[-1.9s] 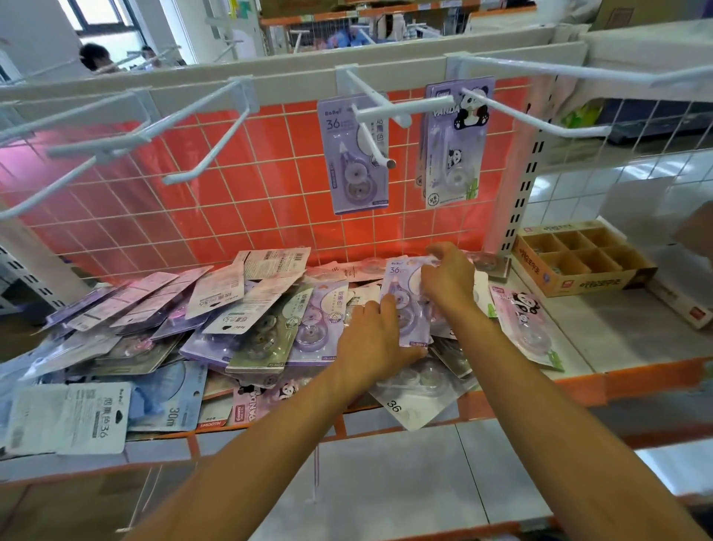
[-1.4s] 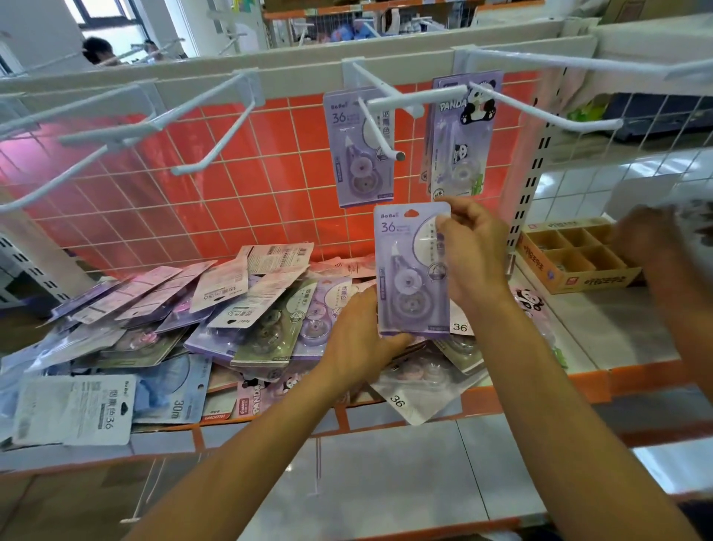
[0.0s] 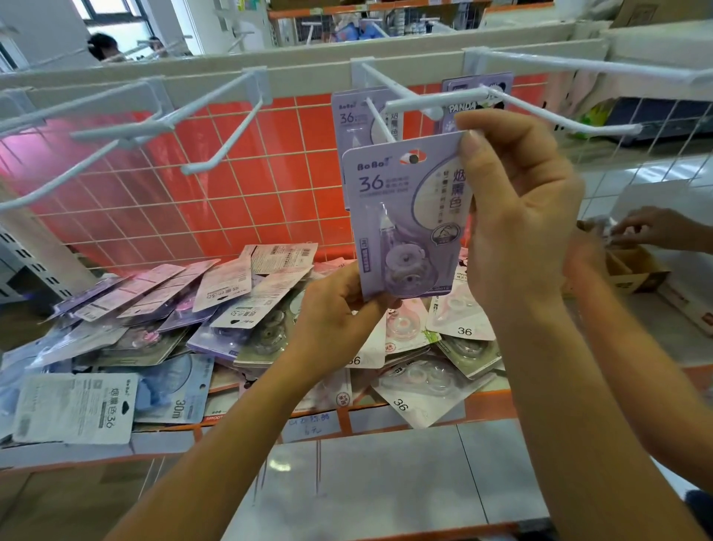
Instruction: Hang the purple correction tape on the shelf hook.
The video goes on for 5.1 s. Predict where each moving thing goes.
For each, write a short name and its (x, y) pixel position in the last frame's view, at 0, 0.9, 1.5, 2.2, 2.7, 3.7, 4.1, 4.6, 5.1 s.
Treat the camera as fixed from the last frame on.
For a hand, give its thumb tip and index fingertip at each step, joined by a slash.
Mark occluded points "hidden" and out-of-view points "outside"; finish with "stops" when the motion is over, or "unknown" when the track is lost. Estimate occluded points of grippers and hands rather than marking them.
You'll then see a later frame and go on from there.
purple correction tape pack: (331, 322) (331, 322) (331, 322) (329, 318) (357, 303) (415, 239) (410, 227) (407, 220) (379, 187)
left hand: (394, 290)/(396, 271) (361, 222)/(360, 229) (348, 272)/(350, 257) (311, 310)/(313, 307) (331, 308)/(327, 311) (376, 304)/(380, 286) (367, 298)/(375, 275) (377, 292)/(376, 266) (359, 253)/(361, 237)
right hand: (462, 140)/(461, 123) (392, 121)/(396, 127) (395, 193)/(404, 191) (349, 297)/(354, 299) (389, 279)/(378, 268) (432, 173)/(433, 179) (439, 159)/(445, 160) (436, 171)/(435, 165) (405, 175)/(402, 175)

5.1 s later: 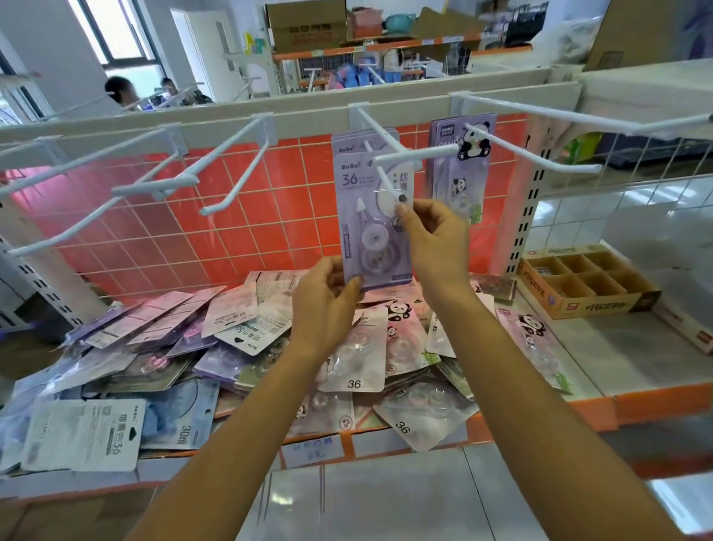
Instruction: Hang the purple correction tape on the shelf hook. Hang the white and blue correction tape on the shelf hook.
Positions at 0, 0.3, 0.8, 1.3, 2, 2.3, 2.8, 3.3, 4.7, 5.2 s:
purple correction tape pack: (374, 218) (373, 198) (370, 190) stops
white correction tape pack: (355, 349) (355, 349) (355, 349) (371, 343) (368, 346) (376, 335) (321, 334) (203, 350) (263, 206) (275, 190)
left hand: (358, 278)/(360, 263) (361, 253)/(360, 245) (363, 298)/(361, 284) (358, 350)/(348, 335) (366, 358)/(350, 338) (376, 360)/(345, 328) (338, 376)/(327, 336) (274, 377)/(255, 355) (263, 256)/(253, 242) (273, 304)/(264, 276)
right hand: (399, 205)/(397, 206) (394, 184)/(395, 188) (410, 261)/(414, 256) (394, 338)/(391, 340) (391, 363)/(389, 336) (422, 347)/(424, 312) (383, 341)/(371, 323) (308, 285)/(278, 297) (288, 177)/(289, 190) (303, 269)/(305, 258)

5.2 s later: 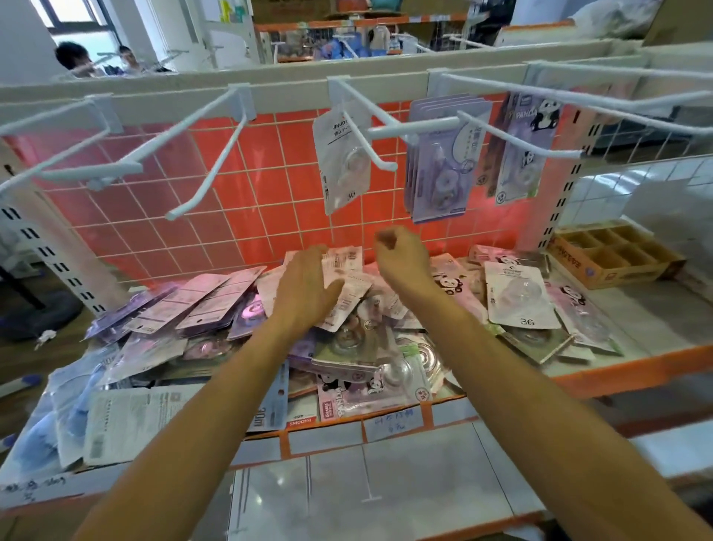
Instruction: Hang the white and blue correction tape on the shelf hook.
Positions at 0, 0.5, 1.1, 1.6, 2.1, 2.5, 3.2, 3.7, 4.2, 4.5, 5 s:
blue correction tape pack: (344, 301) (341, 299) (388, 252) (417, 276) (415, 284) (382, 286) (297, 304) (147, 299) (163, 267) (219, 193) (215, 170)
left hand: (339, 281)/(324, 253) (303, 337)/(318, 316) (354, 292)/(344, 260) (375, 320)/(375, 308) (387, 340)/(387, 317) (359, 343)/(363, 316) (295, 352)/(300, 325) (225, 344)/(226, 317) (223, 321)/(221, 291) (243, 250)/(249, 237) (242, 265)/(252, 250)
right hand: (376, 244)/(373, 233) (368, 322)/(346, 304) (413, 238)/(403, 231) (429, 251)/(424, 255) (424, 253)/(421, 255) (398, 253)/(388, 254) (321, 242)/(314, 266) (227, 224)/(214, 249) (242, 199)/(246, 234) (264, 155)/(267, 168) (287, 222)/(293, 207)

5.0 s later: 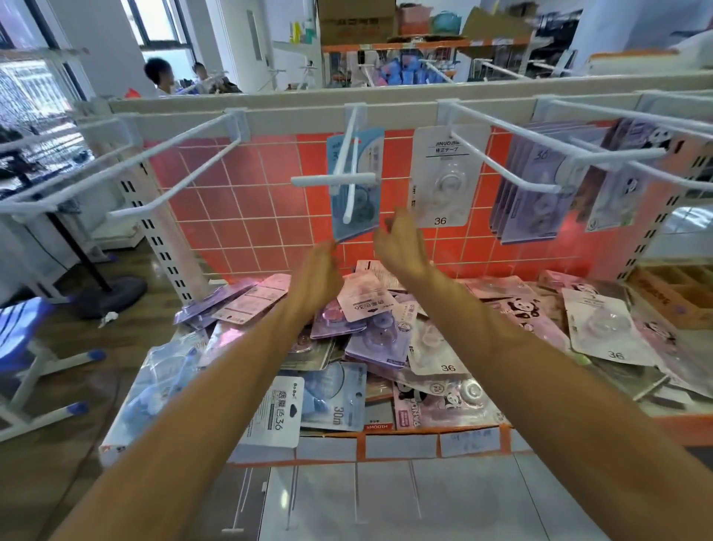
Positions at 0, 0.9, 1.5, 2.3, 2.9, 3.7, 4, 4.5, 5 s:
blue correction tape pack: (364, 294) (374, 282) (372, 277) (349, 272) (354, 218) (360, 187) stops
purple correction tape pack: (383, 332) (383, 332) (383, 332) (383, 332) (383, 332) (383, 332) (383, 330) (391, 328) (401, 319)
left hand: (330, 268)/(338, 255) (346, 306)/(352, 289) (362, 334)/(366, 317) (342, 336)/(350, 317) (344, 279)/(337, 261) (357, 318)/(348, 314) (374, 348)/(358, 318) (393, 368)/(371, 313) (396, 366)/(366, 309)
right hand: (379, 231)/(383, 218) (410, 261)/(399, 253) (411, 223)/(409, 225) (399, 209)/(394, 209) (383, 226)/(379, 231) (391, 273)/(385, 268) (402, 298)/(393, 293) (420, 310)/(420, 294) (433, 280)/(426, 282)

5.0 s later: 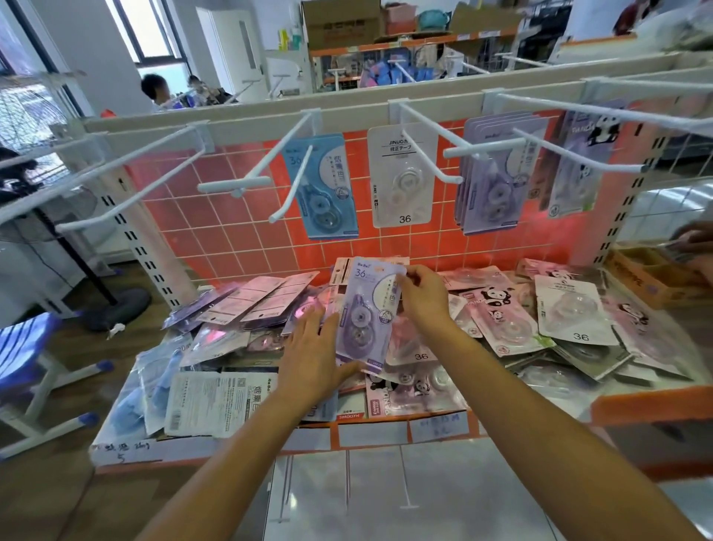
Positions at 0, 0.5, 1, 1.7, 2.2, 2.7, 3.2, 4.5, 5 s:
purple correction tape pack: (369, 312) (463, 272) (613, 256) (707, 234) (573, 203) (516, 175) (507, 176) stops
purple correction tape pack: (306, 311) (306, 311) (306, 311) (306, 311) (306, 311) (306, 311) (306, 311) (321, 306) (380, 309)
left hand: (366, 358)/(337, 305) (416, 322)/(412, 300) (501, 319)/(513, 305) (546, 304)/(563, 289) (501, 270)/(505, 263) (477, 234)/(471, 245) (469, 259)/(453, 253) (323, 346)/(327, 322) (417, 332)/(421, 320)
right hand: (399, 274)/(393, 276) (481, 230)/(469, 235) (597, 194)/(590, 197) (682, 162)/(675, 159) (569, 172)/(570, 181) (528, 145)/(525, 158) (509, 223)/(506, 235) (364, 312)/(355, 305) (400, 298)/(399, 291)

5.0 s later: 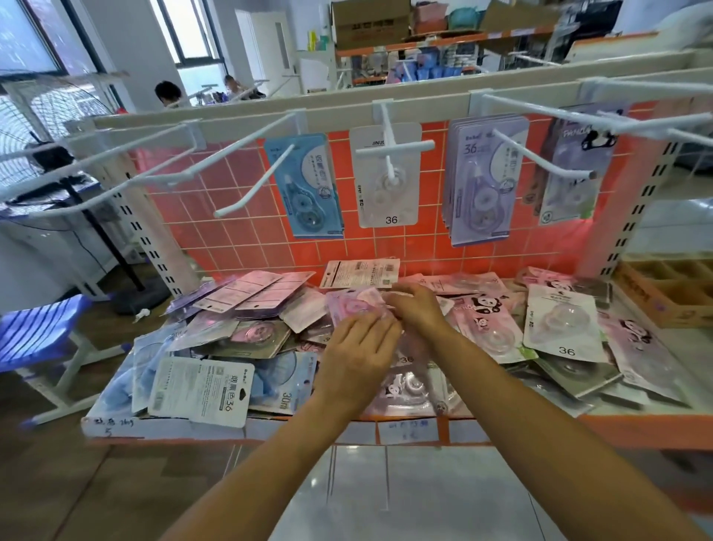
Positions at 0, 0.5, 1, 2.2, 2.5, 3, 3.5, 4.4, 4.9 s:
purple correction tape pack: (360, 309) (444, 307) (490, 292) (515, 213) (483, 182) stops
white correction tape pack: (563, 322) (563, 322) (563, 322) (563, 322) (563, 322) (563, 322) (563, 322) (593, 318) (561, 319)
left hand: (387, 334)/(394, 321) (448, 369)/(454, 366) (467, 340)/(448, 298) (470, 271)/(471, 276) (449, 235)/(448, 242) (457, 254)/(450, 264) (501, 318)/(503, 311) (552, 362)/(537, 334) (522, 358)/(504, 309)
right hand: (380, 298)/(382, 291) (463, 274)/(460, 269) (516, 249)/(511, 248) (553, 163)/(553, 166) (511, 140)/(518, 158) (499, 181)/(505, 187) (506, 299)/(501, 287) (588, 315)/(604, 292) (558, 327)/(561, 296)

